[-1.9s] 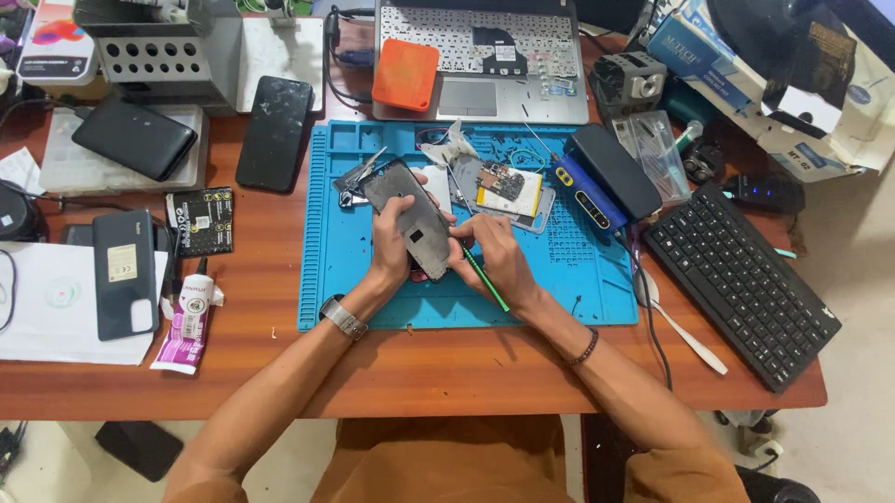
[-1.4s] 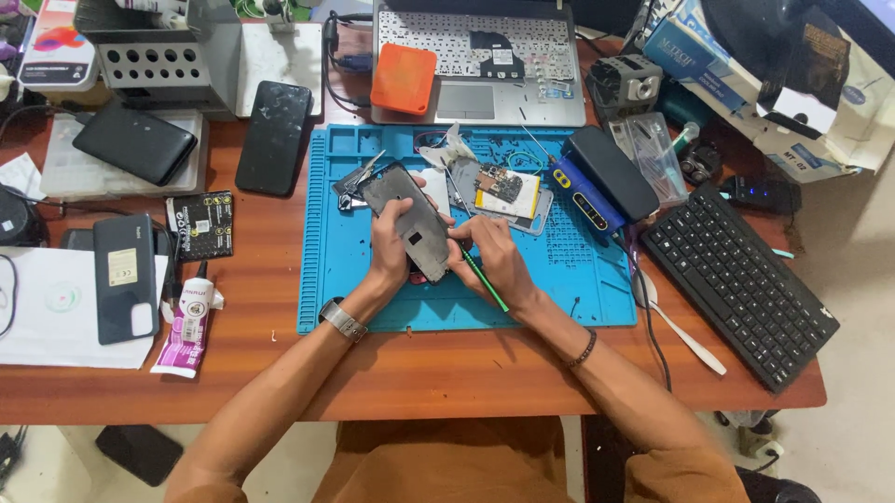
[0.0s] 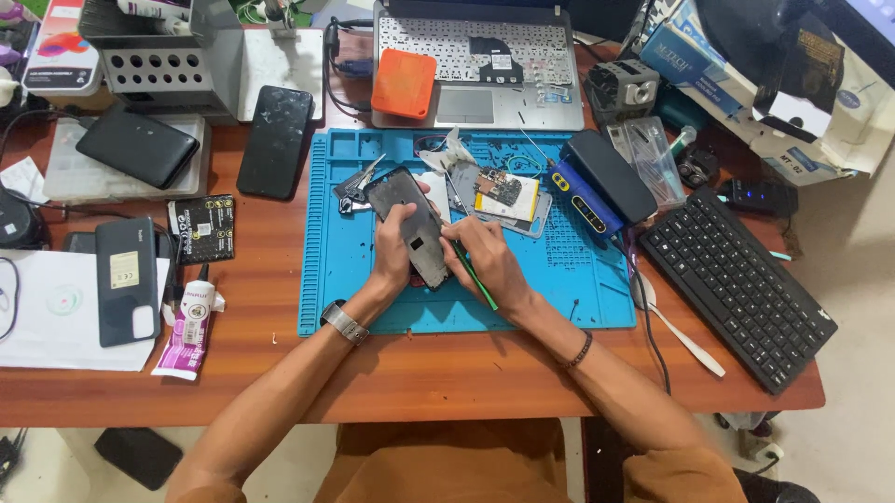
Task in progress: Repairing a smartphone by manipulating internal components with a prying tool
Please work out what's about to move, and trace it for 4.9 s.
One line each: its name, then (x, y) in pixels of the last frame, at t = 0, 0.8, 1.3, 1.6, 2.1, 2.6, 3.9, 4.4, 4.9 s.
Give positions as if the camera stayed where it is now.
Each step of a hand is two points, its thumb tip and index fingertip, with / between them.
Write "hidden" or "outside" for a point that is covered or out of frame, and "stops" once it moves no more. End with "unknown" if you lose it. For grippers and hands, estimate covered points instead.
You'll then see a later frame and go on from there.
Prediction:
left hand: (412, 205)/(427, 184) (398, 193)/(429, 181) (364, 187)/(430, 174) (370, 184)/(435, 170) (376, 184)/(432, 164) (377, 185)/(434, 169) (373, 186)/(433, 179) stops

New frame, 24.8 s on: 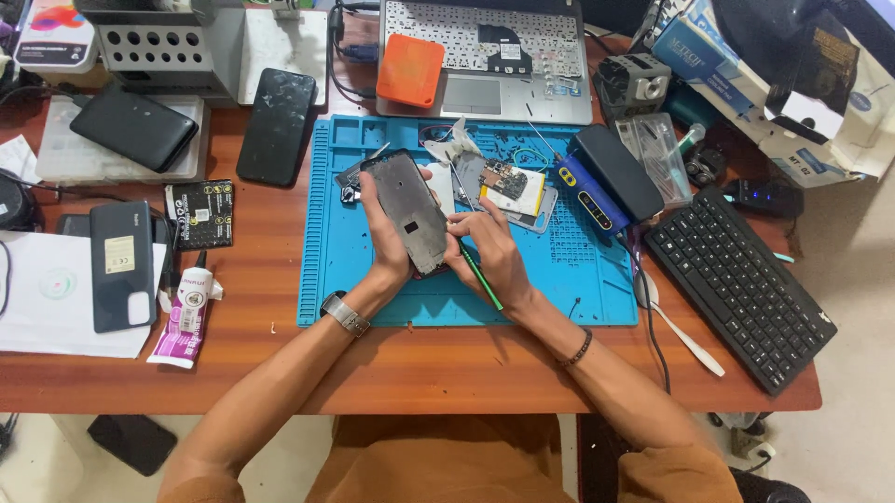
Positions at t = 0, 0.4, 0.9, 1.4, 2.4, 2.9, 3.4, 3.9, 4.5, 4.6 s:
green-handled prying tool: (477, 274) (476, 271) (472, 265) (475, 266) (483, 257) stops
left hand: (360, 183)/(432, 170) (363, 185)/(433, 173) (364, 185)/(433, 173) (372, 187)/(438, 173) (376, 179)/(411, 145) stops
right hand: (448, 235)/(450, 235) (448, 234)/(450, 232) (445, 231)/(447, 227) (447, 230)/(452, 226) (458, 229)/(458, 219) (459, 227)/(462, 220) (456, 228)/(455, 223) (459, 227)/(462, 220) (455, 232)/(461, 230) (455, 234)/(461, 231)

